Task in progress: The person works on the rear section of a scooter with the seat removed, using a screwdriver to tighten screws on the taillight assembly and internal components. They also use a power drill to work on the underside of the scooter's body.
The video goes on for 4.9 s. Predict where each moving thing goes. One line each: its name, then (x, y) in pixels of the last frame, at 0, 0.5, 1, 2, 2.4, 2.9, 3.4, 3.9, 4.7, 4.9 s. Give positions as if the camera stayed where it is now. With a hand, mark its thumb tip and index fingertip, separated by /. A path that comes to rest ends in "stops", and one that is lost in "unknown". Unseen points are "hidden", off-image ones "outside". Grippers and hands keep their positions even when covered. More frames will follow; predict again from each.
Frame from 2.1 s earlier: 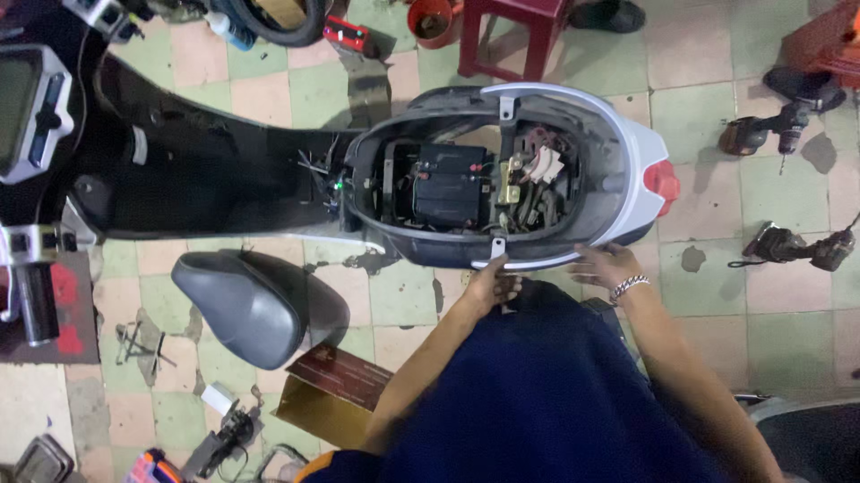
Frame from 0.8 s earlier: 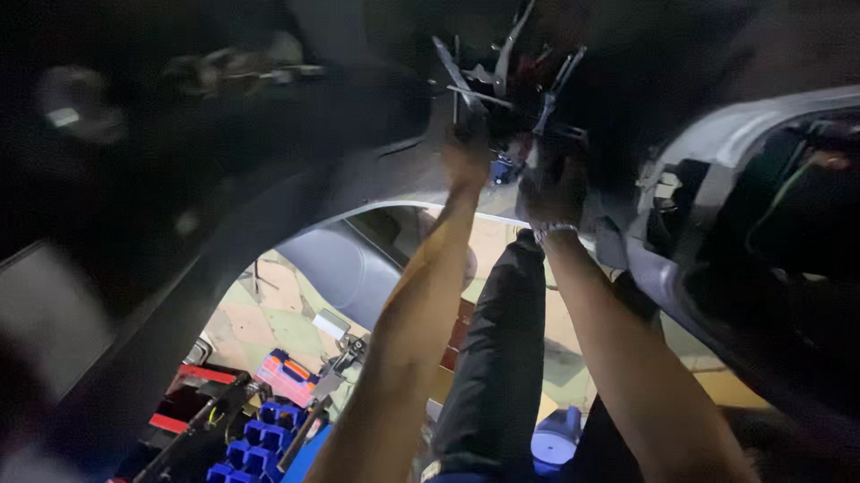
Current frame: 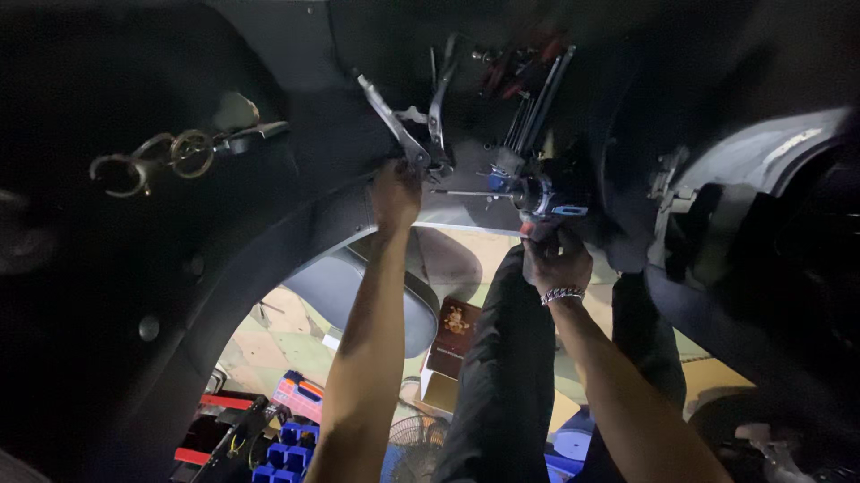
silver locking pliers: (417, 137) (428, 124) (454, 100) (433, 106) (433, 106) (433, 106) (424, 119) (465, 117) stops
red-handled pliers: (515, 70) (514, 72) (448, 63) (453, 73) stops
L-shaped metal hex key: (548, 94) (548, 94) (570, 54) (569, 86) (536, 134) (489, 202) (491, 178) (496, 184) outside outside
handful of small metal bolts: hidden hidden (520, 57) (520, 57) (520, 55) (448, 174) hidden hidden hidden hidden
left hand: (420, 162)/(408, 164) (517, 93)/(494, 58) (448, 104)/(423, 82) (506, 89)/(504, 59) (532, 77)/(525, 51) (439, 144)/(463, 147) (442, 142)/(418, 149) (445, 164)/(438, 145) (498, 363)/(490, 340) outside
right hand: (524, 234)/(551, 231) (538, 222)/(569, 197) (523, 102)/(529, 77) (562, 123)/(549, 111) (560, 125)/(555, 107) (462, 208)/(461, 177) (481, 180)/(489, 157) (482, 183)/(503, 168) (523, 348)/(514, 307) outside

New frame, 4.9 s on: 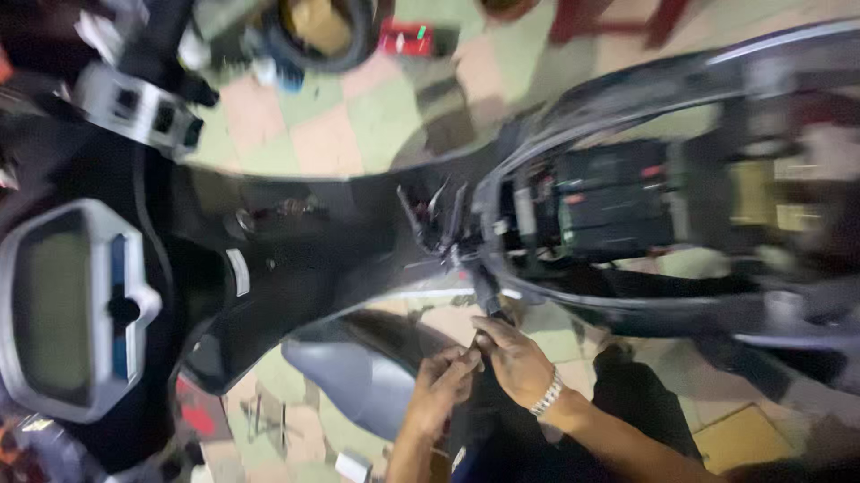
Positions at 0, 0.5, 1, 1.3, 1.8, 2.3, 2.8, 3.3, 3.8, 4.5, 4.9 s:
L-shaped metal hex key: (646, 335) outside outside outside outside outside outside outside outside outside outside
left hand: (474, 355)/(480, 368) outside outside outside outside outside (855, 37)/(833, 40) (846, 39)/(830, 40) (836, 54)/(830, 35) outside/(828, 24) outside/(819, 32)
right hand: (486, 341)/(475, 319) outside outside outside outside outside outside outside outside outside outside

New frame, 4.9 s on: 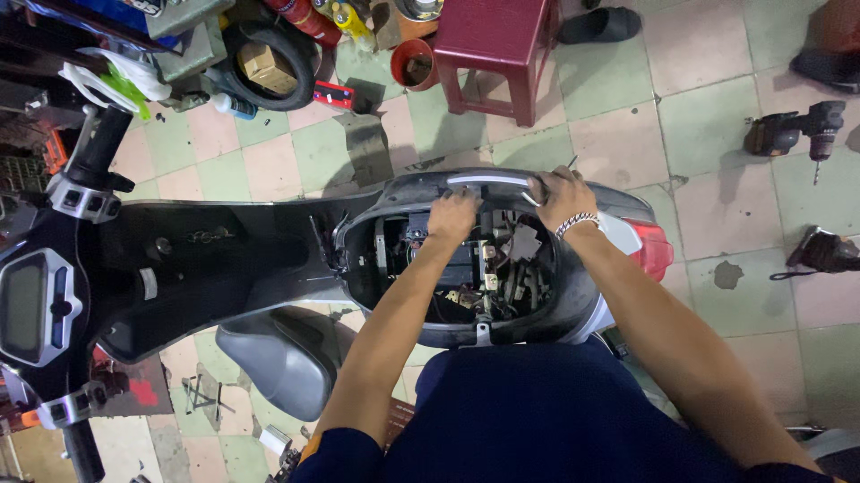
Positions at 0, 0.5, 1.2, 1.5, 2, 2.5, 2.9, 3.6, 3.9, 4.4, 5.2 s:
left hand: (479, 202)/(469, 198) (473, 212)/(463, 193) (475, 208)/(468, 202) (470, 208)/(467, 197) (473, 204)/(471, 194) (473, 208)/(469, 198) (478, 204)/(467, 199) (471, 205)/(471, 193) (472, 207)/(471, 205) (468, 232)/(473, 195) (469, 210)/(467, 192)

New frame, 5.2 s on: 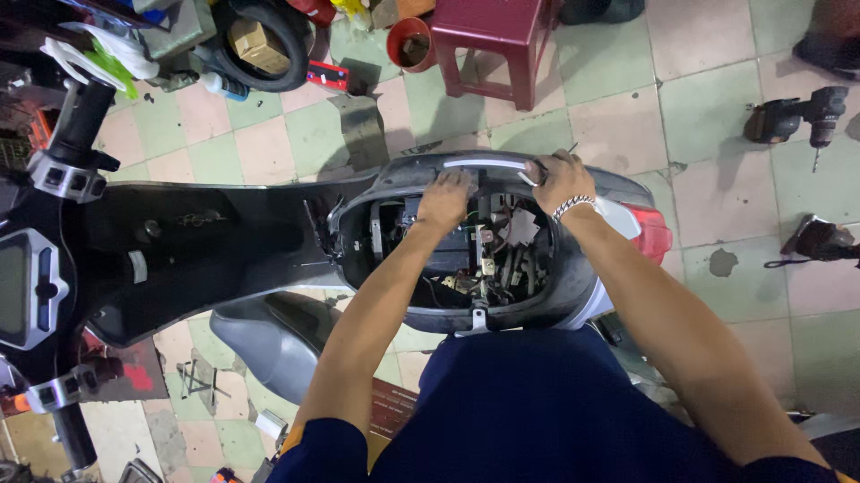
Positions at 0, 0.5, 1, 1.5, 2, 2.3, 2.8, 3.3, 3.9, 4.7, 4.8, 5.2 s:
L-shaped metal hex key: (551, 164) (554, 267) (499, 350) (494, 384) (488, 406) (508, 368) (516, 354) (500, 378) (502, 363) (509, 356) stops
handful of small metal bolts: hidden (466, 245) (461, 330) (433, 381) (411, 432) (408, 403) (449, 326) (469, 366) (459, 329) hidden hidden hidden
left hand: (466, 192)/(464, 173) (437, 238)/(461, 229) (463, 337)/(467, 312) (437, 385)/(440, 374) (430, 437)/(427, 420) (425, 405)/(423, 390) (460, 334)/(459, 321) (483, 380)/(481, 358) (465, 334)/(466, 322) (482, 319)/(475, 319) (484, 318)/(476, 316) (476, 323)/(479, 318)
right hand: (530, 165)/(536, 164) (527, 225)/(522, 226) (469, 332)/(470, 307) (469, 369)/(461, 358) (457, 396)/(443, 391) (489, 359)/(486, 376) (499, 341)/(499, 355) (493, 355)/(484, 362) (492, 345)/(488, 350) (496, 347)/(498, 344) (495, 346)/(498, 343) (494, 347)/(494, 350)

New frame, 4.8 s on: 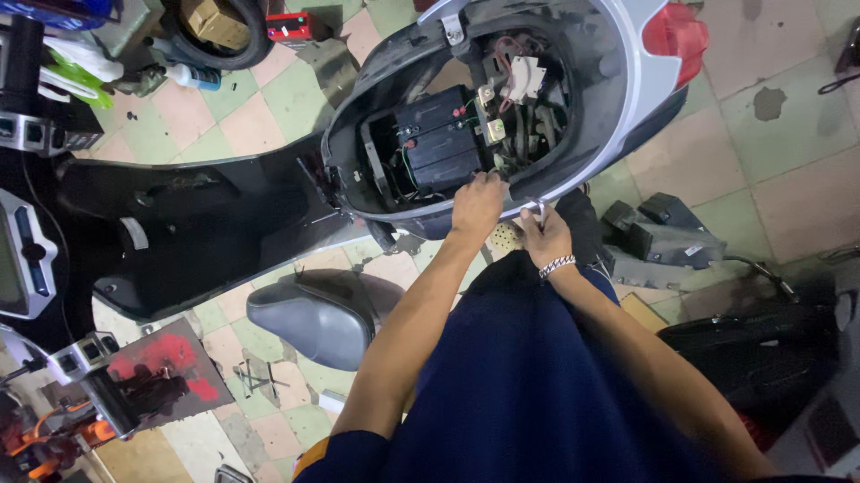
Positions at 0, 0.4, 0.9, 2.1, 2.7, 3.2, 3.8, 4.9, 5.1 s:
L-shaped metal hex key: (542, 219) (541, 217) (545, 214) (828, 27) outside outside (738, 1) (701, 11) (703, 13)
handful of small metal bolts: hidden hidden hidden (777, 45) (720, 41) (714, 43) (650, 75) hidden hidden
left hand: (503, 185)/(494, 187) (496, 194)/(498, 187) (498, 191)/(497, 182) (808, 34)/(787, 26) (698, 48)/(714, 33) (695, 47)/(703, 33) (617, 85)/(621, 75) (625, 71)/(616, 69) (612, 76)/(611, 79)
right hand: (523, 210)/(526, 211) (522, 212)/(524, 220) (529, 211)/(526, 221) outside/(792, 2) outside outside outside outside/(701, 4) outside/(704, 7)

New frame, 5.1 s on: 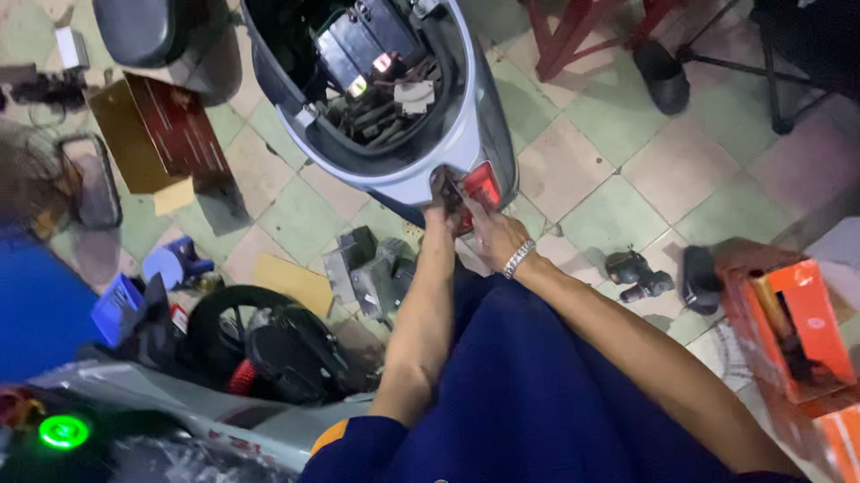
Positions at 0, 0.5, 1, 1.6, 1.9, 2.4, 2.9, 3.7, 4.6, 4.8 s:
L-shaped metal hex key: (464, 197) (464, 201) (457, 200) (458, 192) (456, 212) (456, 216) (452, 216) (467, 212) (460, 222) (459, 225)
left hand: (441, 169)/(442, 171) (434, 167)/(434, 166) (435, 166)/(439, 166) (442, 184)/(455, 187) (441, 179)/(445, 170) (441, 184)/(453, 185) (444, 177)/(453, 187) (454, 190)/(460, 199) (451, 191)/(459, 203) (451, 194)/(466, 207)
right hand: (478, 228)/(468, 196) (471, 221)/(468, 197) (461, 215)/(460, 195) (466, 200)/(456, 189) (468, 225)/(477, 207) (455, 222)/(452, 234) (452, 214)/(458, 214) (469, 202)/(469, 210) (484, 224)/(474, 193) (462, 240)/(460, 213)

